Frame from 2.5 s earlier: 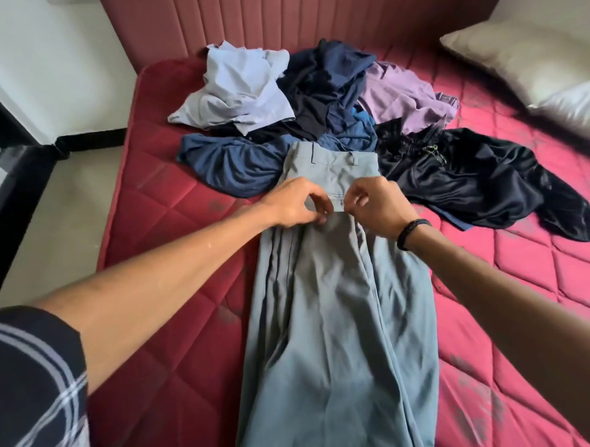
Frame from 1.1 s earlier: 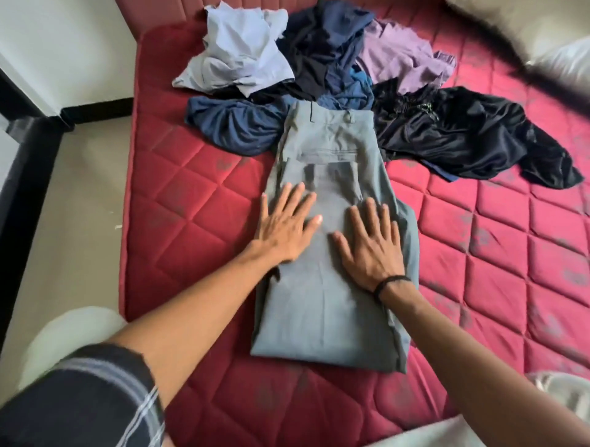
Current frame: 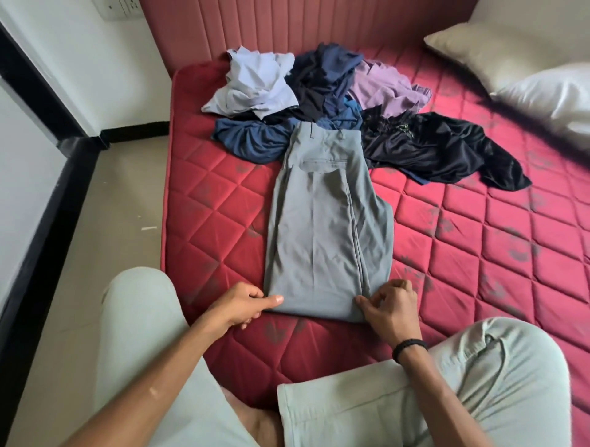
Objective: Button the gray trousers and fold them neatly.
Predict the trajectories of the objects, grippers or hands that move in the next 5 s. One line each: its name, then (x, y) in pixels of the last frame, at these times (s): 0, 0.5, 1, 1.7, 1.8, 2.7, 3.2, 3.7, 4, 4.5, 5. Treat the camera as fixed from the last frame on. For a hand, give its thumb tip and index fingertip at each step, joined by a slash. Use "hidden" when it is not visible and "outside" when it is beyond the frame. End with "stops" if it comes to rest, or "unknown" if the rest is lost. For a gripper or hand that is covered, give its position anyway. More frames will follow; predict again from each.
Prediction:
gray trousers: (326, 230) (326, 230) (324, 226) (323, 216) (325, 217) (328, 214) (321, 270) (323, 252) (321, 223) (326, 226) (320, 221)
left hand: (283, 296)/(265, 307) (291, 228)/(270, 241) (299, 162)/(288, 172) (299, 219)/(291, 201) (298, 230)/(288, 209) (280, 279)/(303, 271) (293, 310)/(289, 311) (288, 244)/(284, 242) (286, 177)/(280, 174) (313, 198)/(305, 177) (300, 205)/(296, 188)
right hand: (355, 301)/(375, 311) (346, 235)/(360, 246) (341, 174)/(348, 171) (329, 220)/(338, 202) (339, 226)/(350, 207) (373, 292)/(343, 274) (371, 315)/(369, 313) (350, 241)/(354, 237) (342, 170)/(348, 171) (339, 177)/(345, 180) (315, 216)/(320, 197)

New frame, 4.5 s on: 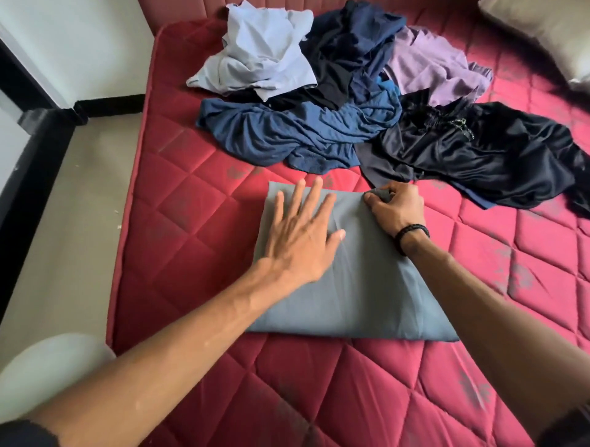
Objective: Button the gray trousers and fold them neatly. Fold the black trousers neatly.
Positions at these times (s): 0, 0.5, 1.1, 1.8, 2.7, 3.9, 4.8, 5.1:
gray trousers: (348, 267) (343, 264) (336, 274) (337, 328) (570, 363) outside outside outside
left hand: (334, 230)/(323, 196) (314, 237)/(309, 209) (291, 277)/(248, 269) (219, 260)/(237, 272) (452, 283)/(415, 272) outside (357, 200)/(341, 173) (308, 151)/(294, 162)
right hand: (370, 196)/(378, 200) (336, 257)/(343, 225) (375, 255)/(388, 233) (340, 236)/(344, 236) (543, 314)/(548, 315) outside (416, 242)/(421, 208) (347, 187)/(345, 157)

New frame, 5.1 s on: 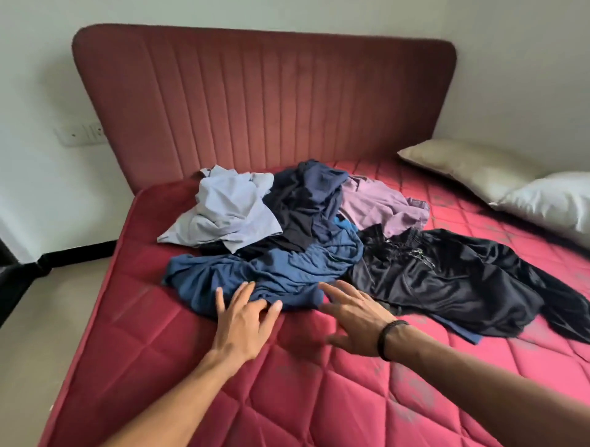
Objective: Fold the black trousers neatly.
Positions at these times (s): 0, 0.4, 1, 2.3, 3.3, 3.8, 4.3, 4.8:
black satin trousers: (456, 279) (456, 279) (456, 279) (421, 338) (355, 302) outside outside hidden
steel-blue knit garment: (263, 275) (264, 278) (272, 345) (231, 271) stops
left hand: (277, 303)/(265, 311) (245, 290)/(237, 267) (261, 398)/(256, 391) (300, 366)/(288, 319) (333, 343)/(313, 300) outside outside unknown
right hand: (324, 337)/(316, 301) (263, 307)/(257, 286) (290, 436)/(298, 416) outside (344, 293)/(340, 274) outside unknown

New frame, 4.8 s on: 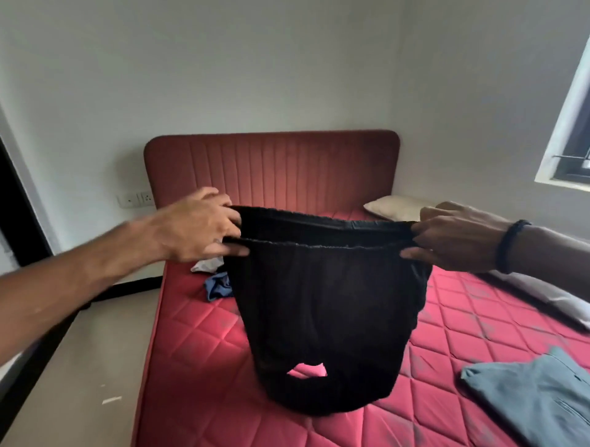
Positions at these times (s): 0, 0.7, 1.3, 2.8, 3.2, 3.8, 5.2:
black satin trousers: (327, 309) (287, 338) (303, 307) outside outside outside (550, 254)
left hand: (248, 250)/(234, 247) (225, 287)/(230, 237) (211, 242)/(205, 241) outside unknown
right hand: (405, 259)/(438, 259) (395, 400)/(383, 402) (402, 259)/(414, 269) outside unknown

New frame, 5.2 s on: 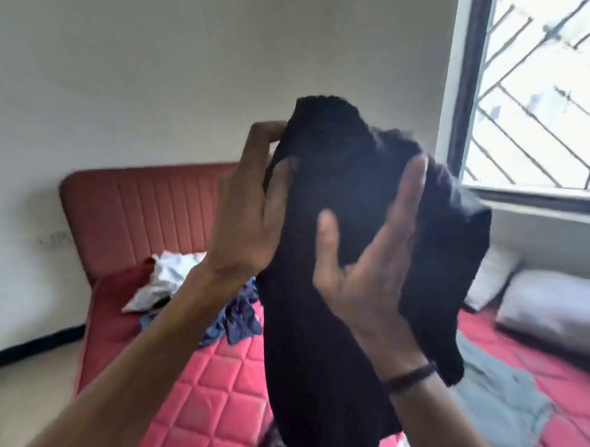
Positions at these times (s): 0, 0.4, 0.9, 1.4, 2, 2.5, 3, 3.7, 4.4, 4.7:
black satin trousers: (360, 267) (349, 347) (334, 374) (323, 380) (303, 417) (303, 418) (255, 405) (264, 396) (244, 353) (231, 315)
left hand: (288, 156)/(294, 141) (300, 304)/(305, 292) (313, 288)/(304, 284) (315, 409)/(303, 416) outside outside outside outside (154, 401)/(143, 398) (108, 416)/(93, 403)
right hand: (333, 213)/(417, 168) (317, 351)/(328, 316) (319, 298)/(326, 292) (331, 411)/(353, 398) outside outside outside (293, 354)/(287, 351) (321, 279)/(322, 273) (319, 248)/(312, 243)

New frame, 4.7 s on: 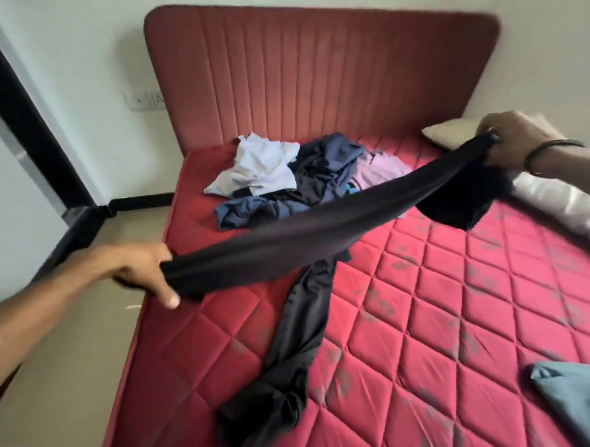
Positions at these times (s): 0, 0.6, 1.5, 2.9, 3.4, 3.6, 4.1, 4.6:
black satin trousers: (323, 230) (368, 257) outside hidden outside (481, 165) (402, 275) (373, 303)
left hand: (167, 308)/(153, 288) (477, 139)/(445, 102) unknown
right hand: (495, 154)/(485, 142) (453, 107)/(455, 90) unknown

